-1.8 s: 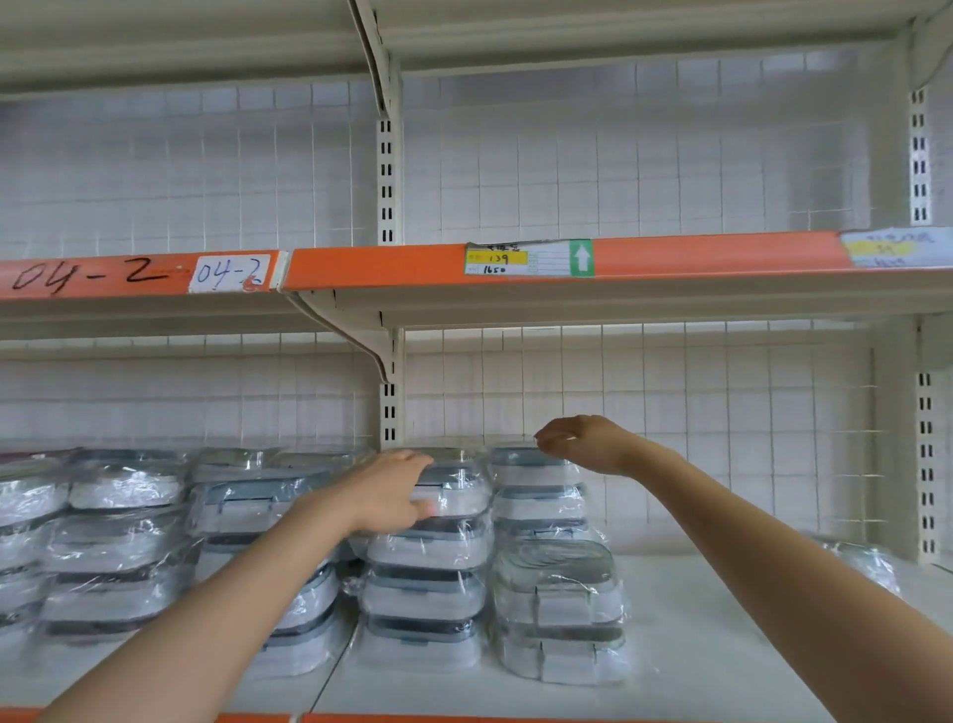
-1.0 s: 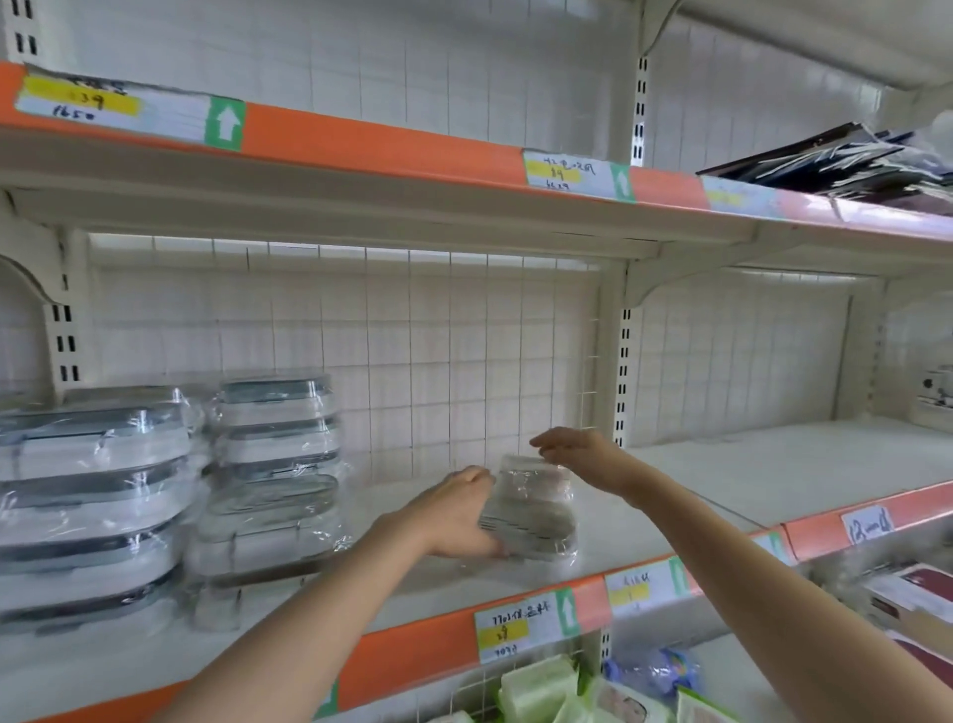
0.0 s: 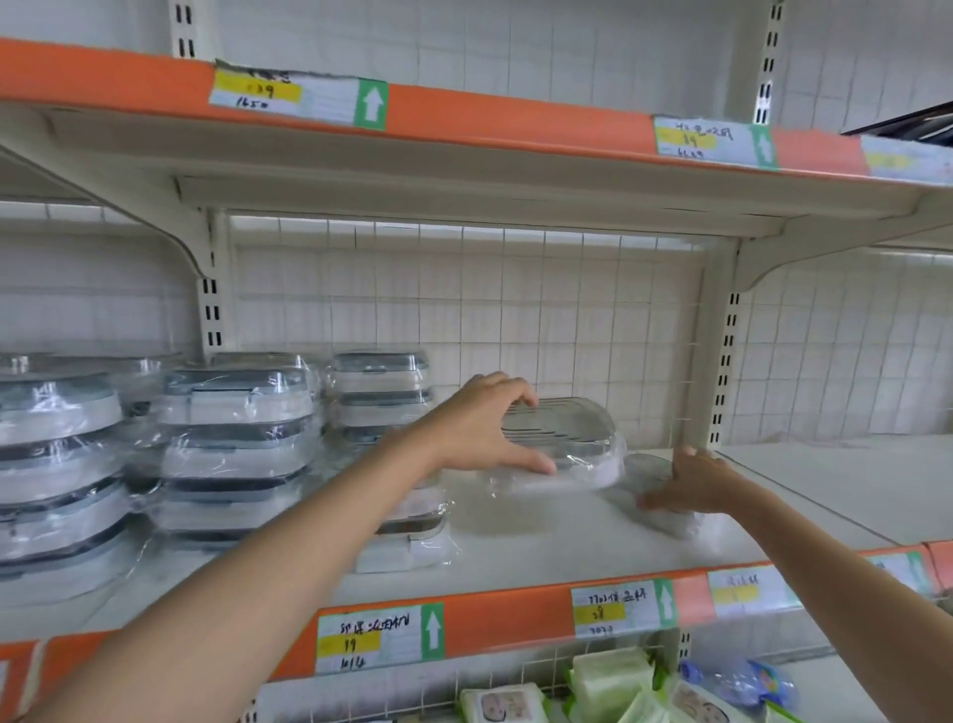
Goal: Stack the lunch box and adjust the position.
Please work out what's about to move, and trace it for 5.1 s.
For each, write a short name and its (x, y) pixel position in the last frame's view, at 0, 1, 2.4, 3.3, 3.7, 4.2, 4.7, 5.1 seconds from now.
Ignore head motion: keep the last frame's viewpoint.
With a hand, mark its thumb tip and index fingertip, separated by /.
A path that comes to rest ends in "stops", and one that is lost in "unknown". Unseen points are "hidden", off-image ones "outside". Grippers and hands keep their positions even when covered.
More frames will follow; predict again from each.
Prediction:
wrapped lunch box with grey-green lid: (557, 443) (380, 448) (382, 445) (428, 451) (413, 517) outside (380, 84) (375, 175)
wrapped lunch box with grey-green lid: (670, 493) (376, 398) (531, 457) (540, 465) (568, 471) outside (563, 62) (503, 156)
left hand: (558, 464)/(542, 403) (276, 420)/(277, 340) (425, 459)/(413, 372) (445, 487)/(432, 393) (421, 568)/(413, 419) unknown
right hand: (627, 500)/(680, 457) (361, 405)/(373, 371) (508, 470)/(553, 446) (514, 500)/(575, 452) (539, 527)/(613, 458) outside (565, 56)/(576, 56) (508, 158)/(512, 153)

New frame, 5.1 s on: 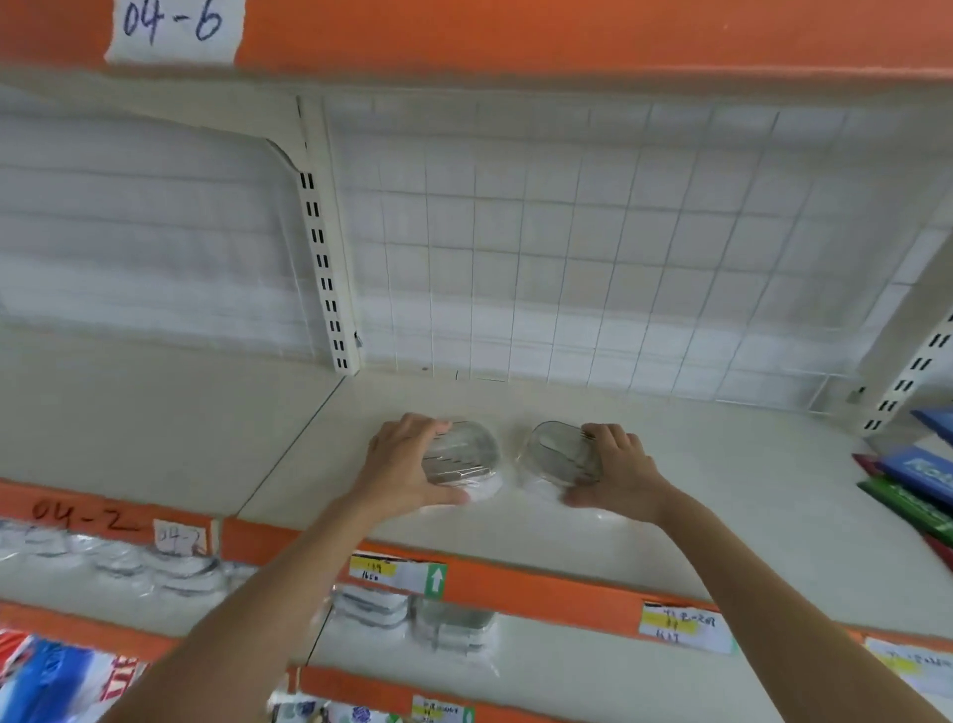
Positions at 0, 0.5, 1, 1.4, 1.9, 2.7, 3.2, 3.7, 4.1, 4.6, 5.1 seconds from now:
wrapped lunch box with grey-green lid: (459, 458) (465, 434) (482, 474) (482, 498) (477, 497) (484, 487) (483, 485) (573, 459) (712, 453) (727, 446) (726, 436)
wrapped lunch box with grey-green lid: (563, 458) (560, 440) (544, 410) (474, 446) (475, 446) (487, 443) (486, 441) (580, 415) (721, 410) (735, 402) (736, 400)
left hand: (469, 497)/(449, 423) (469, 467)/(443, 396) (471, 512)/(450, 421) (471, 510)/(446, 426) (464, 495)/(452, 435) (464, 492)/(433, 430) (463, 485)/(438, 444) (552, 451)/(530, 421) (694, 441)/(666, 414) (700, 442)/(678, 408) (554, 488)/(550, 470)
right hand: (556, 495)/(580, 423) (548, 467)/(587, 409) (532, 425)/(551, 384) (477, 483)/(474, 409) (477, 484)/(473, 396) (504, 501)/(519, 438) (504, 485)/(522, 437) (587, 459)/(619, 424) (727, 450)/(756, 423) (742, 438)/(764, 411) (728, 501)/(743, 470)

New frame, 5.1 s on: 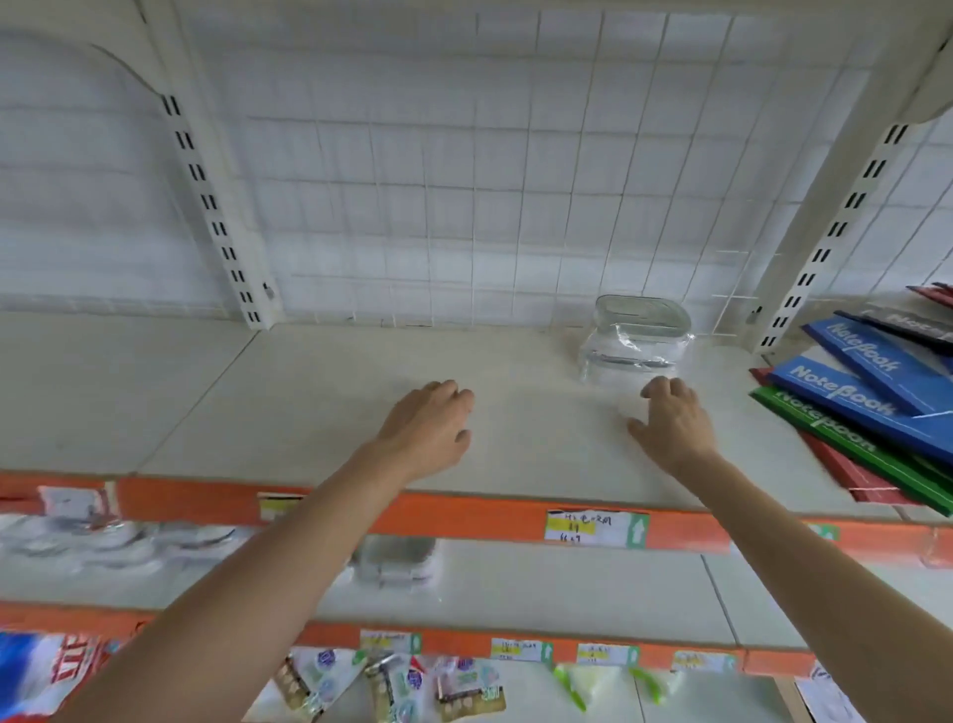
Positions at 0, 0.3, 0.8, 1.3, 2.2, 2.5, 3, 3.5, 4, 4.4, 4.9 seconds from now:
wrapped lunch box with grey-green lid: (398, 552) (398, 552) (398, 552) (398, 552) (398, 552) (389, 544) (464, 602) (480, 620) (449, 684) outside (535, 575)
wrapped lunch box with grey-green lid: (396, 574) (396, 574) (396, 574) (396, 574) (396, 574) (396, 574) (401, 560) (414, 586) (368, 684) outside (353, 566)
left hand: (464, 422)/(463, 406) (317, 546)/(318, 517) outside outside/(257, 712) (337, 652)/(336, 633) (339, 636)/(339, 615) (405, 599)/(395, 546) (404, 617)/(410, 562) outside/(360, 646) outside/(265, 651) (355, 624)/(343, 486)
right hand: (633, 420)/(647, 391) (436, 543)/(431, 499) outside/(349, 669) outside/(389, 654) (396, 599)/(416, 545) (390, 579)/(412, 513) (455, 646)/(493, 585) (477, 663)/(513, 599) outside/(488, 649) outside/(447, 689) (528, 636)/(586, 516)

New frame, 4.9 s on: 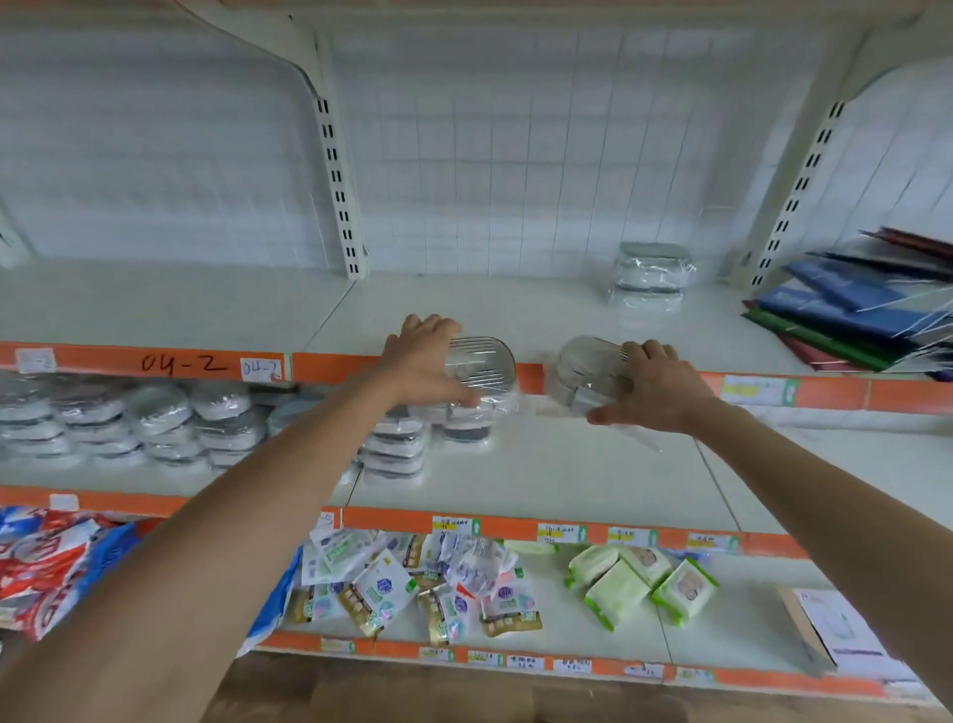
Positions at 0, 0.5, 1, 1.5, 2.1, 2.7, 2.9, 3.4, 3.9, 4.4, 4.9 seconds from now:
wrapped lunch box with grey-green lid: (590, 376) (644, 330) (664, 234) (654, 236) (653, 245) stops
wrapped lunch box with grey-green lid: (474, 374) (556, 329) (547, 315) (544, 308) (603, 198) (659, 211) stops
left hand: (479, 401)/(463, 330) (568, 343)/(551, 306) (554, 327)/(527, 298) (550, 317)/(527, 290) (610, 204)/(586, 184) (666, 213)/(634, 197) (662, 212)/(633, 189) (646, 225)/(611, 204) (558, 302)/(549, 298) (469, 335)/(454, 336) (360, 471)/(353, 462)
right hand: (585, 417)/(620, 356) (640, 355)/(664, 315) (656, 266)/(680, 210) (653, 255)/(652, 219) (648, 259)/(659, 208) (673, 229)/(693, 194) (678, 230)/(698, 196) (686, 243)/(711, 212) (643, 316)/(641, 301) (532, 333)/(524, 318) (428, 473)/(420, 448)

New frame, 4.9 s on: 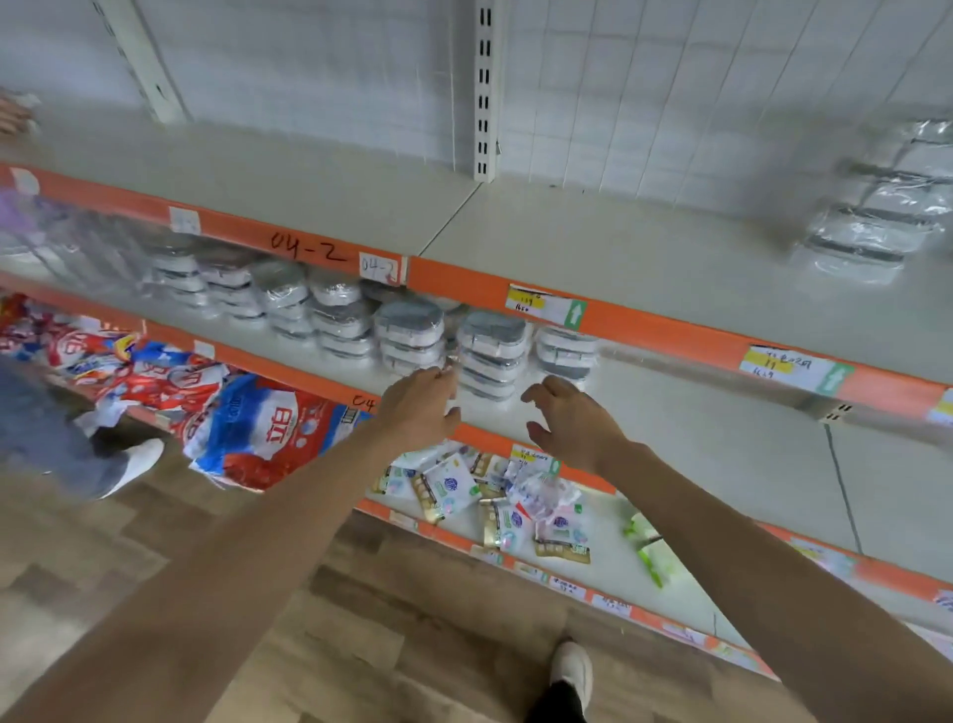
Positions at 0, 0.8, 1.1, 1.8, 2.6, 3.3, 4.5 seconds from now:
wrapped lunch box with blue lid: hidden (570, 322) (570, 326) (648, 374) (636, 412) (638, 470) (710, 260)
wrapped lunch box with blue lid: (569, 341) (569, 341) (569, 341) (573, 334) (592, 373) (570, 452) (601, 247)
left hand: (459, 399)/(453, 387) (543, 399)/(537, 383) (560, 369)/(556, 356) (571, 357)/(563, 318) (598, 400)/(591, 352) (573, 484)/(566, 429) (604, 282)/(615, 216)
right hand: (528, 419)/(523, 389) (576, 390)/(596, 365) (572, 347)/(607, 318) (643, 383)/(680, 367) (617, 416)/(660, 396) (609, 481)/(663, 467) (688, 291)/(718, 233)

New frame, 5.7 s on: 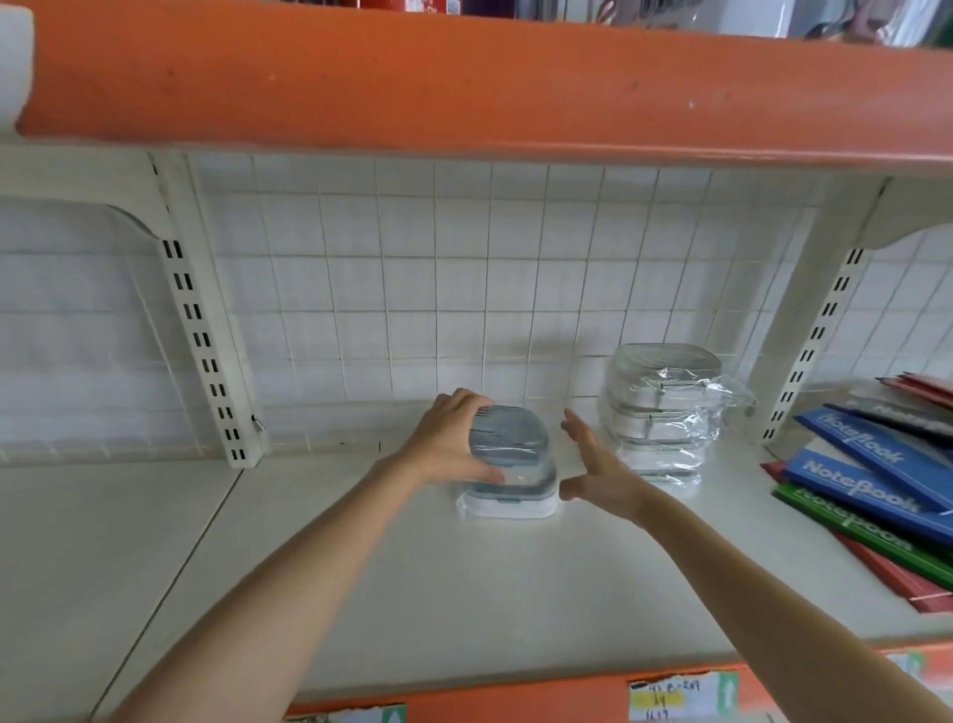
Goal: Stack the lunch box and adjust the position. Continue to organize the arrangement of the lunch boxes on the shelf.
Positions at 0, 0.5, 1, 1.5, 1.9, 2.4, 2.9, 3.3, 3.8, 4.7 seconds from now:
wrapped lunch box with blue lid: (509, 496) (511, 497) (533, 485) (533, 487) (534, 495) (534, 495) (534, 495) (534, 495) hidden hidden
wrapped lunch box with blue lid: (506, 443) (512, 448) (533, 440) (532, 439) (534, 449) (534, 449) (534, 449) (534, 449) hidden hidden
wrapped lunch box with blue lid: (408, 650) (408, 650) (408, 650) (408, 650) (408, 650) (408, 650) (408, 650) (408, 650) (408, 650) (533, 696)
wrapped lunch box with blue lid: (418, 666) (418, 666) (418, 666) (418, 666) (418, 666) (418, 666) (418, 666) (418, 666) (418, 666) (453, 669)
left hand: (506, 478)/(496, 405) (499, 491)/(481, 418) (527, 482)/(499, 410) (466, 497)/(452, 473) (409, 551)/(398, 527) outside outside outside outside/(399, 718) (461, 697)/(447, 634)
right hand: (560, 495)/(565, 412) (528, 480)/(520, 422) (550, 459)/(540, 416) (548, 456)/(546, 422) (544, 465)/(533, 432) outside/(386, 719) outside outside (429, 677)/(442, 618) (521, 719)/(555, 647)

